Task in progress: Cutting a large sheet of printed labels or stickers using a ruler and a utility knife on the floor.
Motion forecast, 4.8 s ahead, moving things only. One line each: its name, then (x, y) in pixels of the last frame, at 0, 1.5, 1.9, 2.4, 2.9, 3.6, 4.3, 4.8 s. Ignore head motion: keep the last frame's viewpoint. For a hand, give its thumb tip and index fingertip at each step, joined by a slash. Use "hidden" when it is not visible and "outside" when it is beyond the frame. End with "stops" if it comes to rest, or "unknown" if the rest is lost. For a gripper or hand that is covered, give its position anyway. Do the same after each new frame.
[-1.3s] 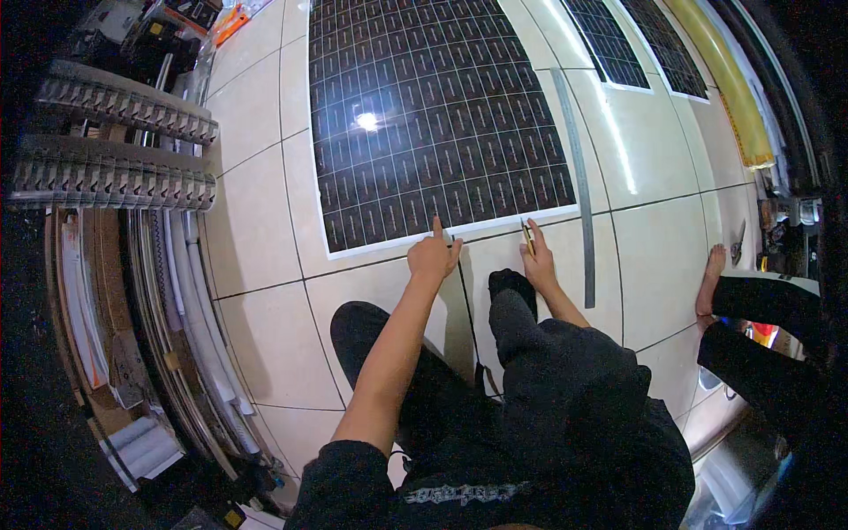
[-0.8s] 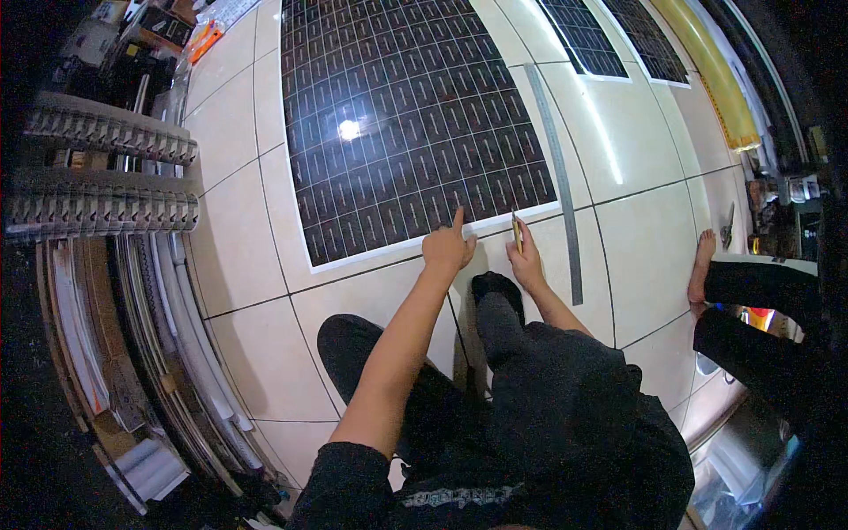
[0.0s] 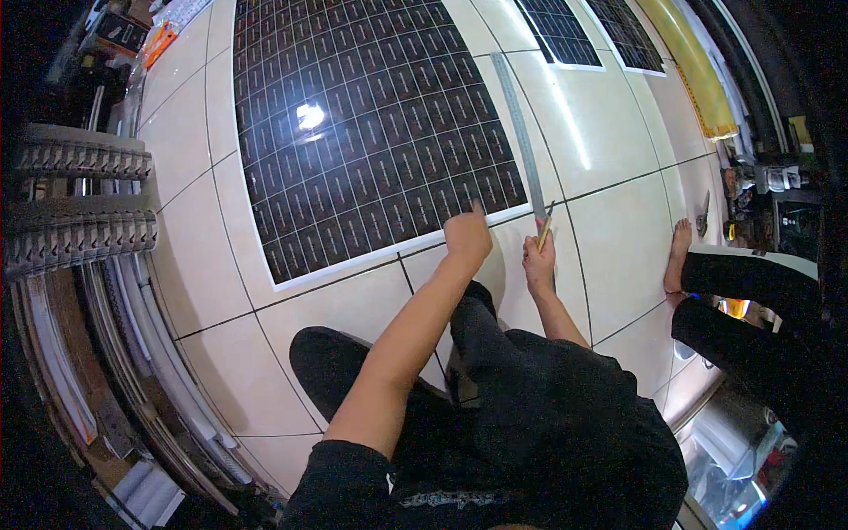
yellow utility knife: (546, 229) (559, 278) (492, 227) (494, 225) (449, 237) (515, 236) (575, 270) (570, 270)
left hand: (480, 232)/(473, 193) (422, 260)/(398, 244) (400, 308)/(384, 289) (447, 289)/(426, 262) (422, 299)/(398, 279) (449, 260)/(422, 231) (458, 253)/(424, 230) (458, 253)/(423, 227)
right hand: (526, 238)/(535, 219) (550, 282)/(557, 266) (512, 241)/(500, 209) (509, 241)/(498, 209) (471, 251)/(457, 219) (510, 239)/(519, 218) (559, 282)/(569, 275) (561, 281)/(571, 275)

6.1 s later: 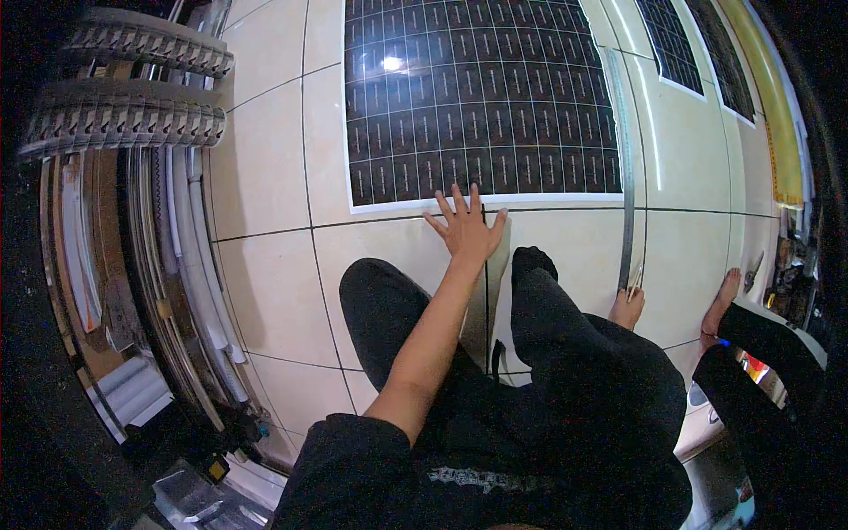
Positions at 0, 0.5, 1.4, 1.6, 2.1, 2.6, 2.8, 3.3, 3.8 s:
long steel ruler: (627, 166) (627, 165) (625, 171) (626, 170) (625, 171) (627, 170) (630, 170) (626, 132) (509, 122)
yellow utility knife: (636, 282) (635, 279) (629, 287) (628, 293) (628, 292) (630, 291) (632, 296) (641, 241) (557, 233)
large black printed label sheet: (470, 64) (470, 64) (470, 64) (470, 64) (470, 64) (470, 64) (476, 69) (490, 61) (497, 45)
left hand: (500, 212)/(468, 183) (463, 202)/(424, 185) (608, 229)/(607, 189) (613, 222)/(608, 183) (586, 222)/(567, 183) (543, 215)/(517, 183) (543, 215)/(520, 181) (568, 209)/(548, 176) (455, 116)/(439, 91)
right hand: (623, 288)/(632, 289) (622, 288)/(631, 287) (613, 293)/(624, 295) (614, 301)/(623, 301) (613, 298)/(623, 299) (615, 298)/(624, 298) (618, 298)/(624, 299) (618, 254)/(621, 239) (542, 243)/(540, 231)

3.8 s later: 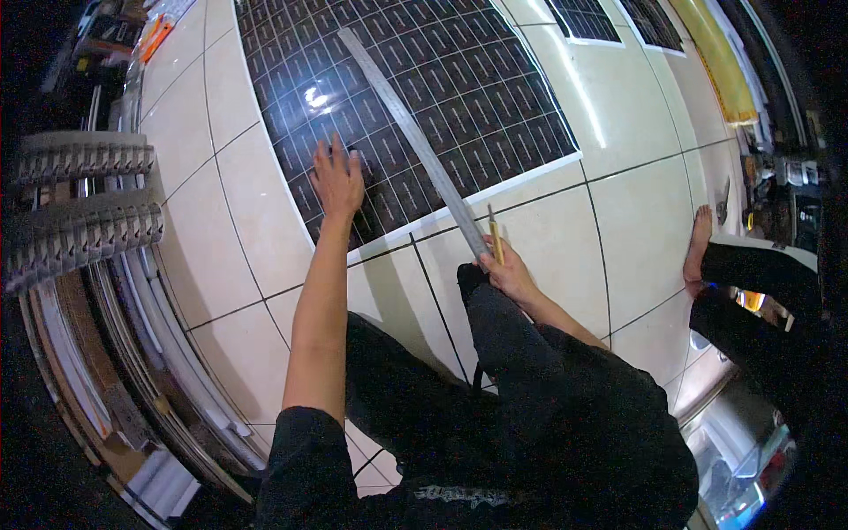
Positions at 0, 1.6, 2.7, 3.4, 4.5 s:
long steel ruler: (416, 140) (407, 134) (407, 127) (411, 120) (404, 109)
yellow utility knife: (496, 238) (519, 181) (461, 213) (481, 218) (476, 212)
left hand: (359, 154)/(338, 133) (430, 186)/(404, 144) (424, 187)/(411, 146) (424, 171)/(409, 127) (407, 148)/(397, 117)
right hand: (481, 254)/(479, 241) (509, 196)/(531, 166) (452, 227)/(472, 227) (458, 231)/(481, 239) (457, 218)/(475, 225)

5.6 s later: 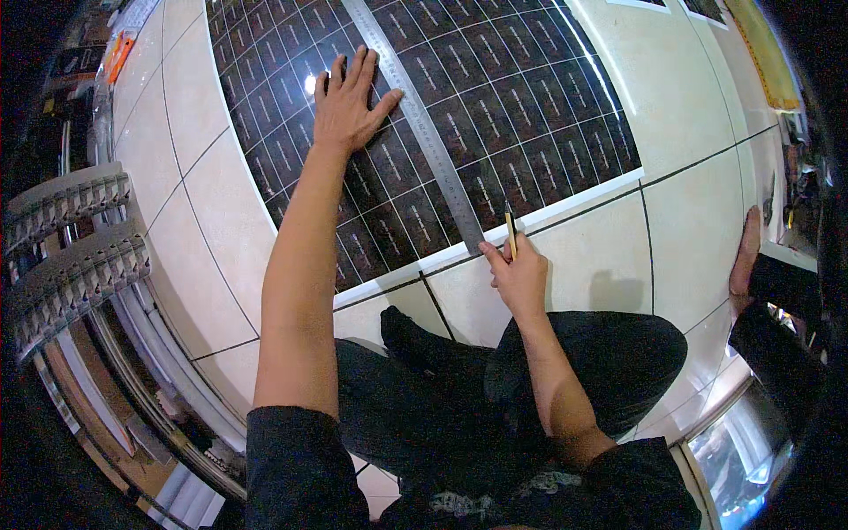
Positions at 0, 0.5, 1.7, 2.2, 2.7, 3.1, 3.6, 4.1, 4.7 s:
yellow utility knife: (511, 235) (514, 232) (512, 229) (512, 229) (514, 234) (514, 235) (511, 233) (505, 224) (486, 147)
right hand: (484, 245)/(506, 258) (483, 244)/(505, 260) (480, 245)/(505, 261) (481, 241)/(505, 260) (483, 244)/(509, 261) (484, 244)/(510, 261) (482, 242)/(505, 259) (479, 236)/(502, 254) (486, 170)/(485, 178)

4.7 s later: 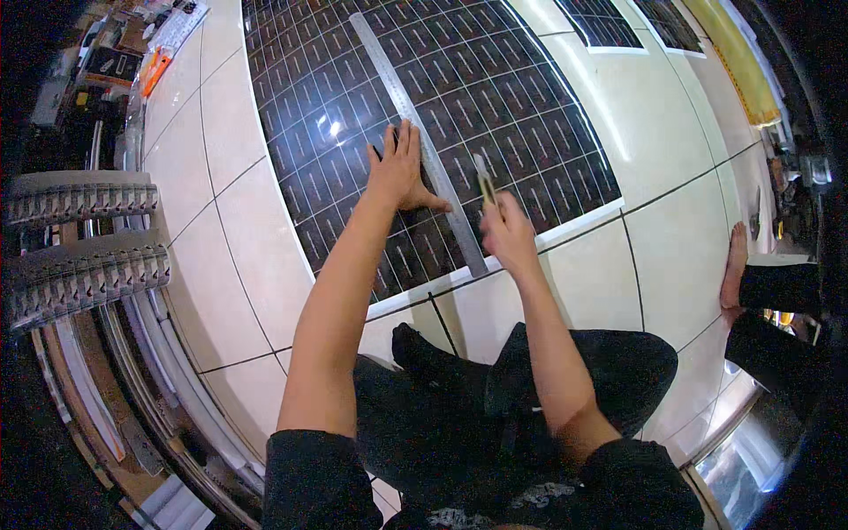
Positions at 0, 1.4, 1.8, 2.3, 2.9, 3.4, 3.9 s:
yellow utility knife: (486, 185) (415, 116) (416, 124) (440, 166) (479, 257) (494, 292) (542, 197)
right hand: (486, 205)/(485, 212) (410, 122)/(422, 97) (415, 128)/(425, 105) (442, 178)/(447, 149) (488, 280)/(488, 241) (506, 321)/(504, 282) (508, 234)/(548, 188)

